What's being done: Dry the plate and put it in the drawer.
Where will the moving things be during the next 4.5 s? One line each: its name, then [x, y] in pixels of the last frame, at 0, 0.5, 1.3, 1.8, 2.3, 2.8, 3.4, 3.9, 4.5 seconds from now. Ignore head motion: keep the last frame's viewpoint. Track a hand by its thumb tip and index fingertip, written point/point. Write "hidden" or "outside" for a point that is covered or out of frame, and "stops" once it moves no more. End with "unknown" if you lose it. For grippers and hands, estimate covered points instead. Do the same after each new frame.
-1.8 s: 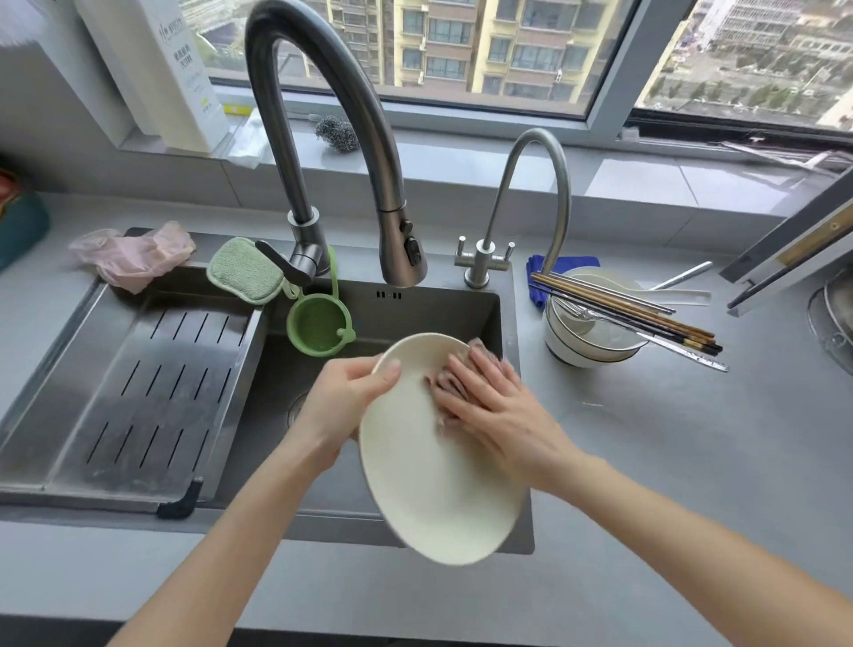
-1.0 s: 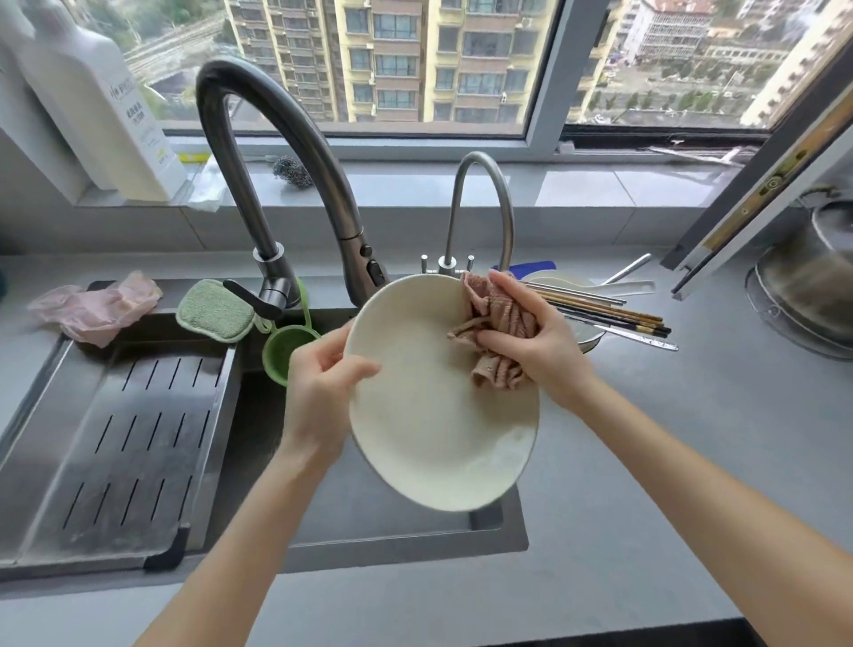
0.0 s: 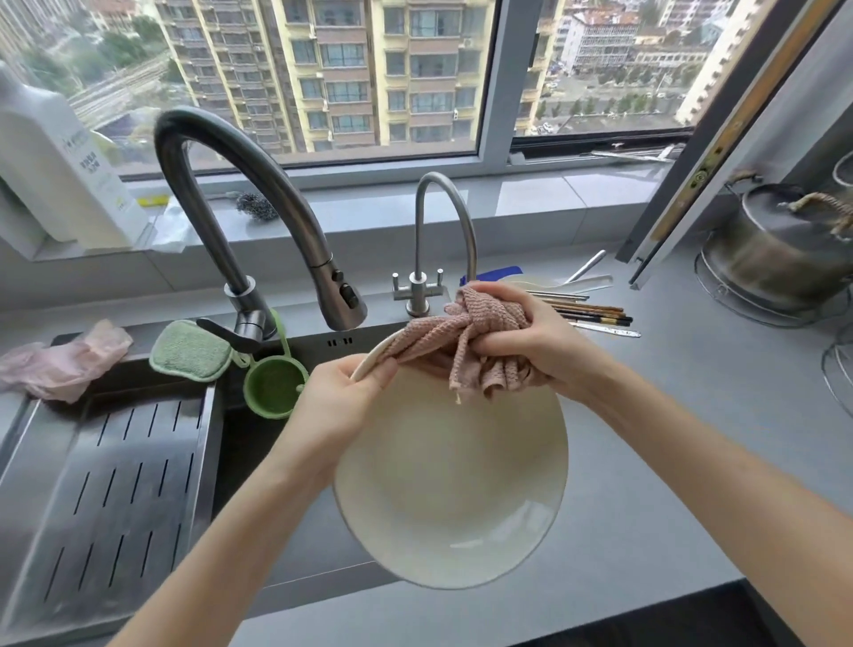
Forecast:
cream plate: [450, 456] [450, 407] [495, 340] [526, 386] [681, 448] [762, 434] outside outside hidden
dusty pink waffle cloth: [473, 343] [537, 361] [660, 359] [613, 388] [728, 369] outside outside outside hidden
left hand: [393, 355]/[403, 379] [363, 338]/[391, 355] [453, 383]/[447, 371] [477, 421]/[463, 386] [625, 380]/[658, 360] [694, 350]/[739, 343] [777, 416]/[823, 402] outside unknown
right hand: [474, 355]/[459, 295] [542, 365]/[549, 310] [676, 338]/[679, 299] [608, 371]/[640, 317] [700, 379]/[687, 325] [815, 373]/[796, 333] outside outside unknown

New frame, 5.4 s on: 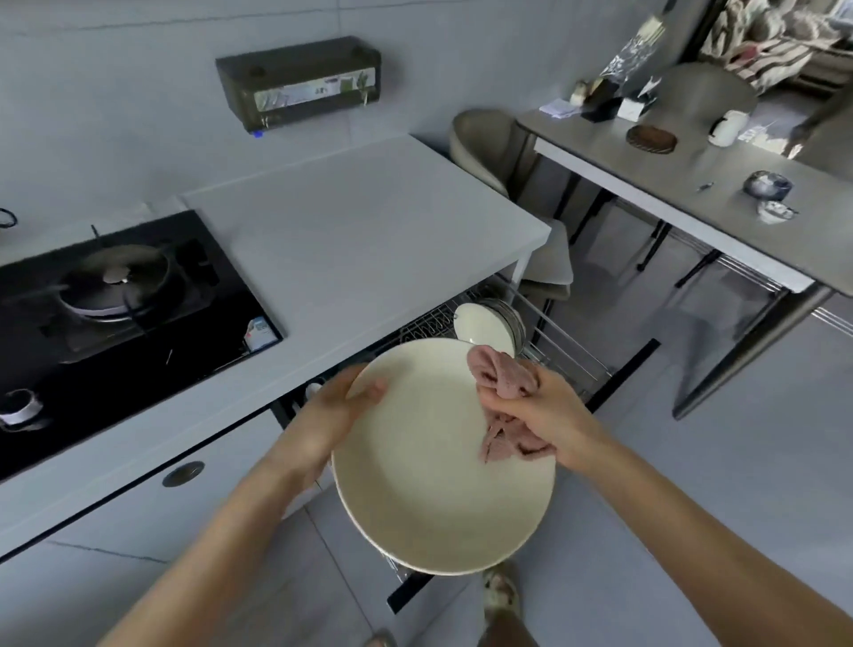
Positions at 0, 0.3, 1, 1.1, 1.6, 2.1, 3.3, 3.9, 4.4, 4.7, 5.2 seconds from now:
cream plate: [444, 456] [486, 376] [512, 329] [504, 332] [487, 347] [478, 359] [481, 333] stops
dusty pink waffle cloth: [507, 400] [530, 333] [518, 320] [507, 324] [503, 333] [514, 286] [469, 253] stops
left hand: [382, 372]/[394, 369] [424, 316]/[434, 335] [460, 362]/[463, 364] [461, 365]/[463, 362] [504, 387]/[498, 388] [495, 389]/[486, 391] [476, 355]/[482, 360] [455, 307]/[472, 306] [443, 313]/[463, 306] [445, 314]/[465, 307] [444, 313]/[459, 312]
right hand: [475, 394]/[485, 372] [509, 328]/[507, 322] [514, 309]/[511, 295] [510, 317]/[504, 301] [502, 328]/[499, 311] [499, 285]/[508, 265] [493, 325]/[484, 299] [489, 326]/[483, 302] [484, 328]/[479, 308] [486, 321]/[479, 318] [491, 271]/[491, 266]

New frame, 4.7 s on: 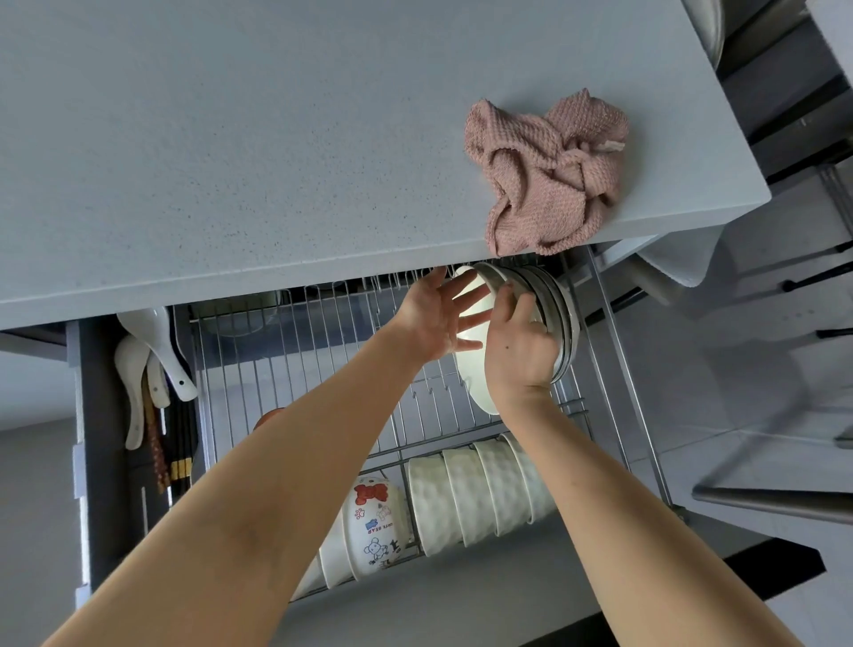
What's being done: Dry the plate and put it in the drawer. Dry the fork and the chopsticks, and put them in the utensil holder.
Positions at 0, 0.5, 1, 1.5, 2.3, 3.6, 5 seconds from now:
dusty pink waffle cloth: [546, 173] [546, 173] [456, 181] hidden hidden hidden hidden
left hand: [443, 272]/[487, 276] [429, 279]/[463, 289] [244, 388]/[273, 390] unknown
right hand: [509, 323]/[503, 304] [568, 261]/[578, 244] [462, 205]/[456, 156] unknown

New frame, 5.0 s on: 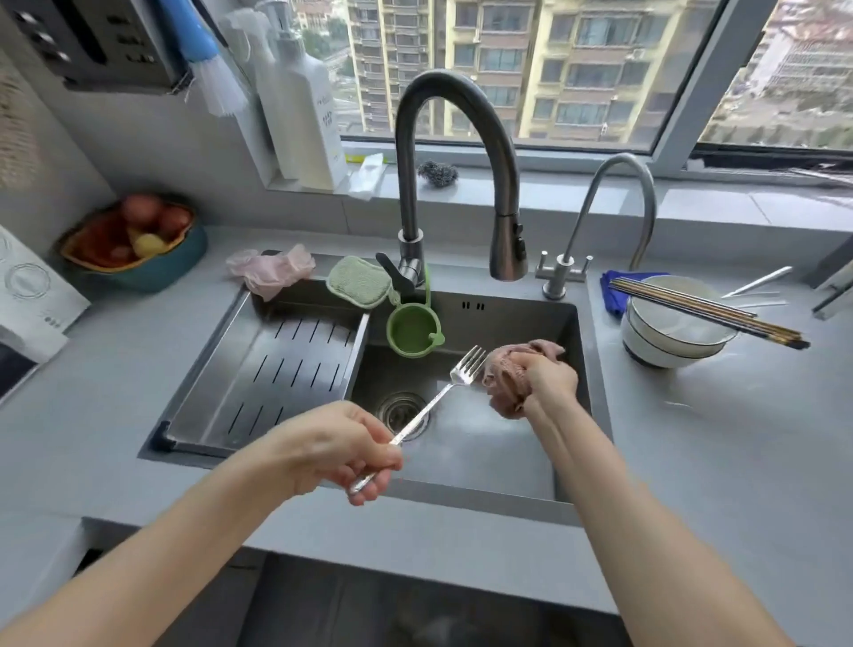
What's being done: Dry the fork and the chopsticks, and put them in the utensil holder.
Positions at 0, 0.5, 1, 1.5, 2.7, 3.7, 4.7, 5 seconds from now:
dusty pink waffle cloth: [514, 376] [442, 367] [436, 346] [403, 360] [228, 243] [60, 7] [230, 69] [526, 167]
silver fork: [424, 414] [439, 371] [443, 349] [341, 297] [121, 177] outside outside hidden
left hand: [398, 454]/[396, 469] [417, 395]/[416, 422] [403, 312]/[401, 313] [316, 262]/[316, 269] [116, 150]/[100, 172] outside outside [448, 30]/[465, 12]
right hand: [503, 358]/[517, 351] [428, 364]/[430, 342] [428, 351]/[426, 322] [395, 372]/[388, 341] [210, 253]/[215, 238] outside [215, 38]/outside [535, 133]/[531, 86]

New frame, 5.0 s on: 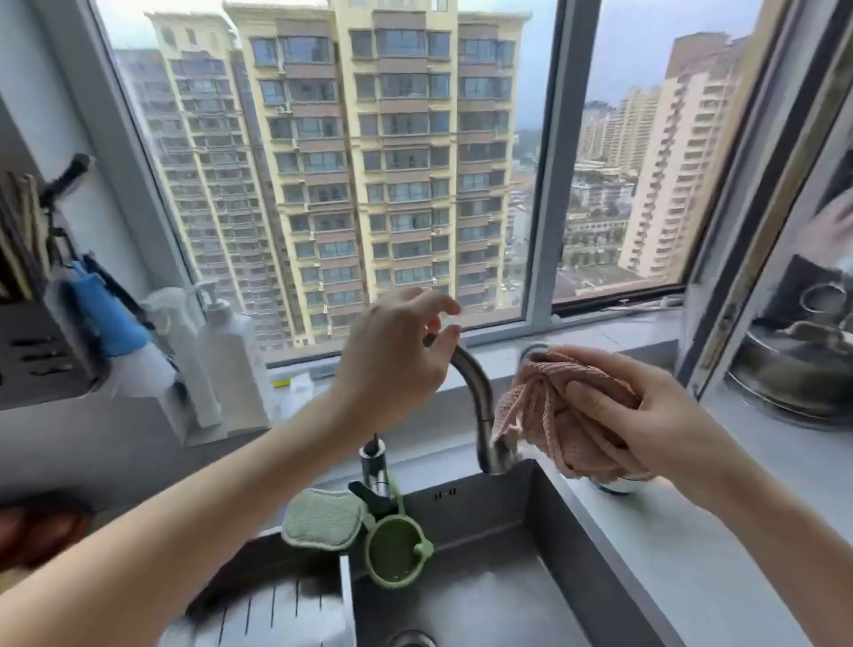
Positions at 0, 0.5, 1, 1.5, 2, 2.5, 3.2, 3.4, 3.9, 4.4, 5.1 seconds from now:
dusty pink waffle cloth: [566, 416] [834, 516] [773, 495] [754, 480] [724, 458] [709, 522] [683, 519] [623, 466] [651, 485] [662, 532] [539, 537]
black chopsticks with gold bands: [621, 438] [621, 438] [621, 438] [610, 445] [600, 441] [647, 491] [569, 509] [625, 569] [598, 525] [640, 533] [515, 513]
left hand: [453, 324]/[457, 309] [642, 420]/[632, 422] [622, 453]/[620, 438] [591, 457]/[610, 450] [637, 434]/[636, 444] [654, 456]/[647, 463] [597, 477]/[617, 497] [660, 515]/[666, 534] [608, 480]/[627, 493] [570, 450]/[582, 466] [502, 407]/[507, 435]
right hand: [565, 392]/[541, 357] [808, 491]/[797, 467] [756, 475]/[745, 453] [742, 460]/[731, 441] [718, 442]/[694, 421] [698, 500]/[676, 487] [680, 497]/[661, 481] [623, 463]/[613, 439] [661, 446]/[628, 445] [652, 506]/[633, 522] [509, 510]/[491, 510]

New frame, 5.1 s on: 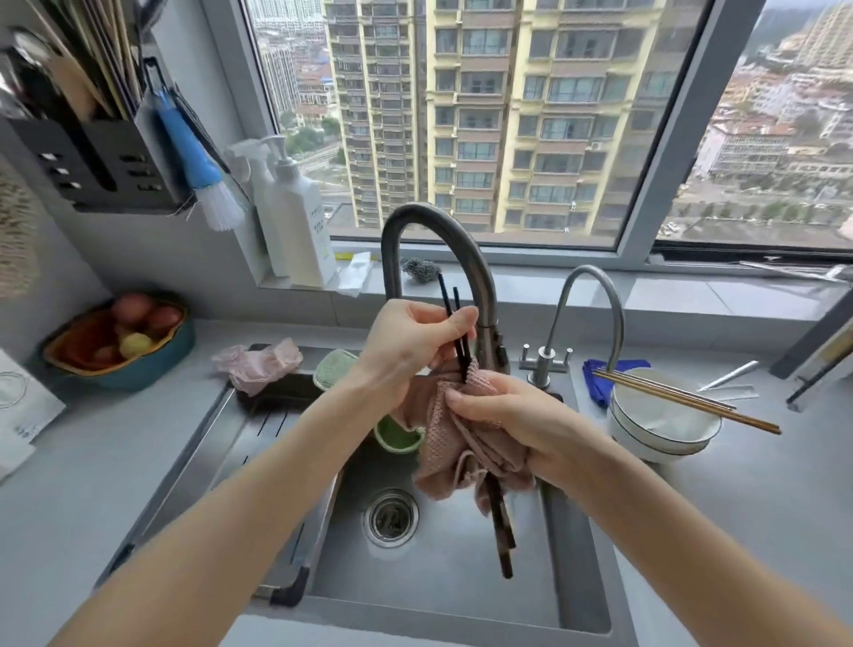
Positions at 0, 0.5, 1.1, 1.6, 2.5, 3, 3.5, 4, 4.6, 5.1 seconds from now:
dusty pink waffle cloth: [464, 438] [302, 407] [165, 211] [180, 210] [170, 155] [180, 167] [171, 178] [240, 244] outside outside
black chopsticks with gold bands: [477, 420] [232, 314] [107, 218] outside outside outside [65, 66] [19, 34] hidden hidden
left hand: [473, 307]/[469, 337] [222, 255]/[216, 268] [96, 151]/[99, 165] outside outside outside [95, 41]/[80, 50] [158, 97]/[159, 89] [657, 401]/[640, 419] [676, 396]/[665, 402]
right hand: [440, 402]/[431, 400] [280, 385]/[281, 382] [152, 179]/[138, 190] [178, 211]/[174, 202] [165, 143]/[162, 140] [178, 160]/[170, 151] [173, 172]/[150, 163] [231, 227]/[237, 222] outside/[838, 438] outside/[846, 449]

